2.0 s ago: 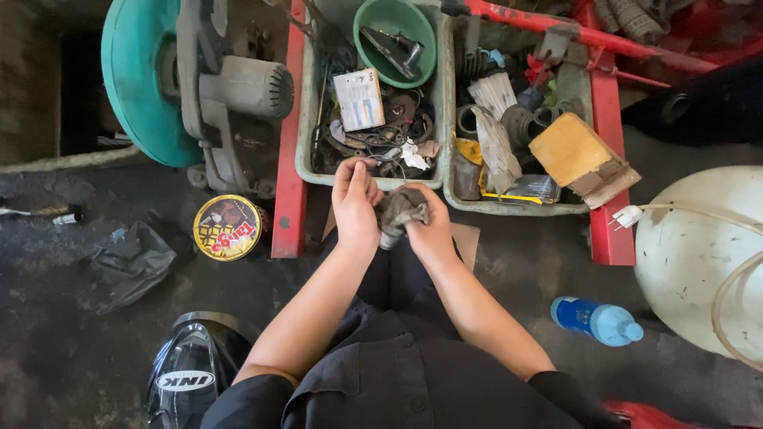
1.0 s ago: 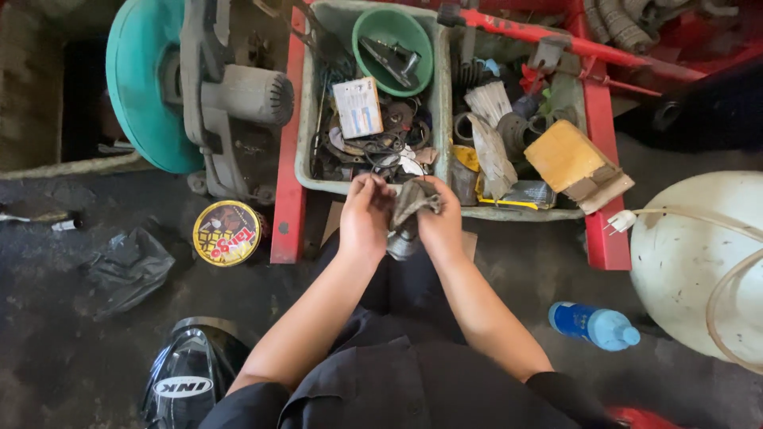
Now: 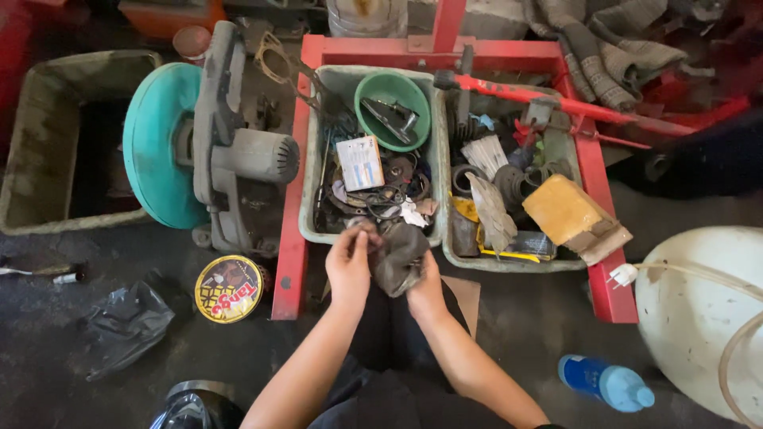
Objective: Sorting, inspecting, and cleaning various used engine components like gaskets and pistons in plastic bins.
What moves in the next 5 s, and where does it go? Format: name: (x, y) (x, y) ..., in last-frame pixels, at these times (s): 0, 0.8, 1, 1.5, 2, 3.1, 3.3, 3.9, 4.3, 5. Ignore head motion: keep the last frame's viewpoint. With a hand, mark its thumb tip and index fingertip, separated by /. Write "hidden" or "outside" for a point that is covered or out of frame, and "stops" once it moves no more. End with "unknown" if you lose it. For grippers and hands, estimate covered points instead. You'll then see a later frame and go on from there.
dirty grey rag: (399, 257) (420, 227) (415, 233) (407, 235) (413, 234) (413, 236) (409, 245) (409, 252) (416, 251) (397, 261)
thin metal piston ring: (374, 236) (376, 232) (363, 215) (373, 227) (363, 221) (373, 229) (373, 231) (379, 238) (385, 247) (384, 245)
left hand: (361, 235)/(366, 230) (362, 218)/(367, 214) (347, 202)/(353, 200) (364, 223)/(371, 220) (349, 212)/(356, 209) (363, 227)/(365, 220) (359, 225)/(362, 218) (373, 242)/(371, 228) (375, 251)/(381, 244) (379, 244)/(383, 239)
right hand: (399, 262)/(407, 234) (431, 228)/(431, 211) (430, 242)/(438, 221) (414, 243)/(413, 227) (430, 237)/(426, 224) (418, 250)/(429, 221) (416, 250)/(417, 230) (408, 264)/(414, 245) (417, 261)/(426, 237) (401, 264)/(403, 247)

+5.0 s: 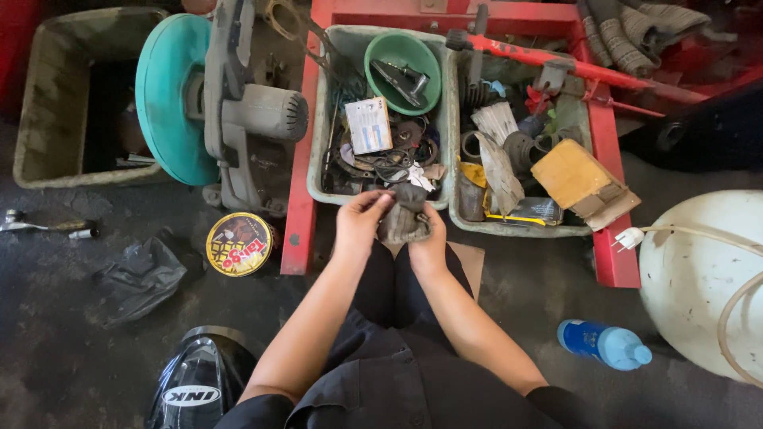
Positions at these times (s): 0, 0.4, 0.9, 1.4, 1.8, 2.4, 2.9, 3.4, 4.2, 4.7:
dirty grey rag: (403, 216) (415, 206) (418, 200) (414, 211) (418, 209) (421, 207) (425, 204) (426, 202) (438, 193) (433, 185)
thin metal piston ring: (391, 199) (386, 197) (384, 188) (376, 176) (378, 126) (383, 101) (414, 133) (413, 136) (422, 138) (422, 138)
left hand: (386, 198)/(390, 193) (379, 202)/(381, 196) (373, 195)/(375, 187) (373, 184)/(372, 183) (378, 130)/(376, 135) (390, 114)/(382, 108) (424, 155)/(419, 149) (422, 163)/(416, 150) (411, 155)/(409, 152) (402, 162)/(416, 168)
right hand: (407, 219)/(409, 202) (419, 213)/(431, 196) (423, 207)/(432, 192) (428, 218)/(429, 199) (427, 224)/(436, 204) (429, 215)/(436, 201) (436, 213)/(437, 203) (437, 209)/(439, 201) (446, 195)/(445, 185) (443, 196)/(446, 176)

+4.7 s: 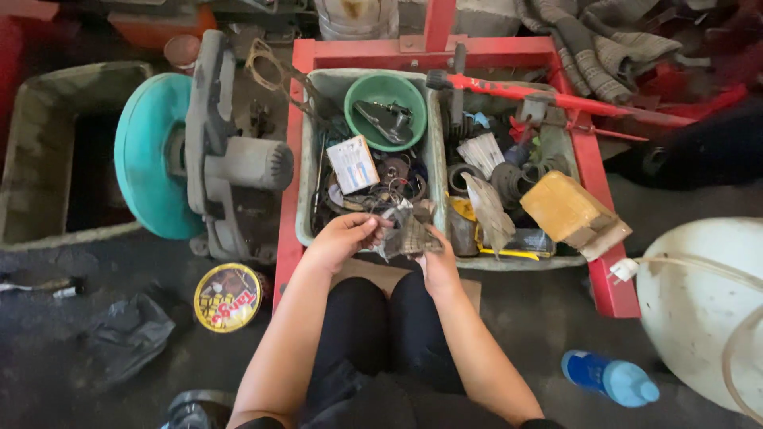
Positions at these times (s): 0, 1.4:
dirty grey rag: (409, 234) (406, 260)
thin metal piston ring: (392, 224) (372, 246)
left hand: (374, 220)/(388, 225) (357, 243)/(365, 237)
right hand: (419, 244)/(422, 224) (411, 272)/(421, 246)

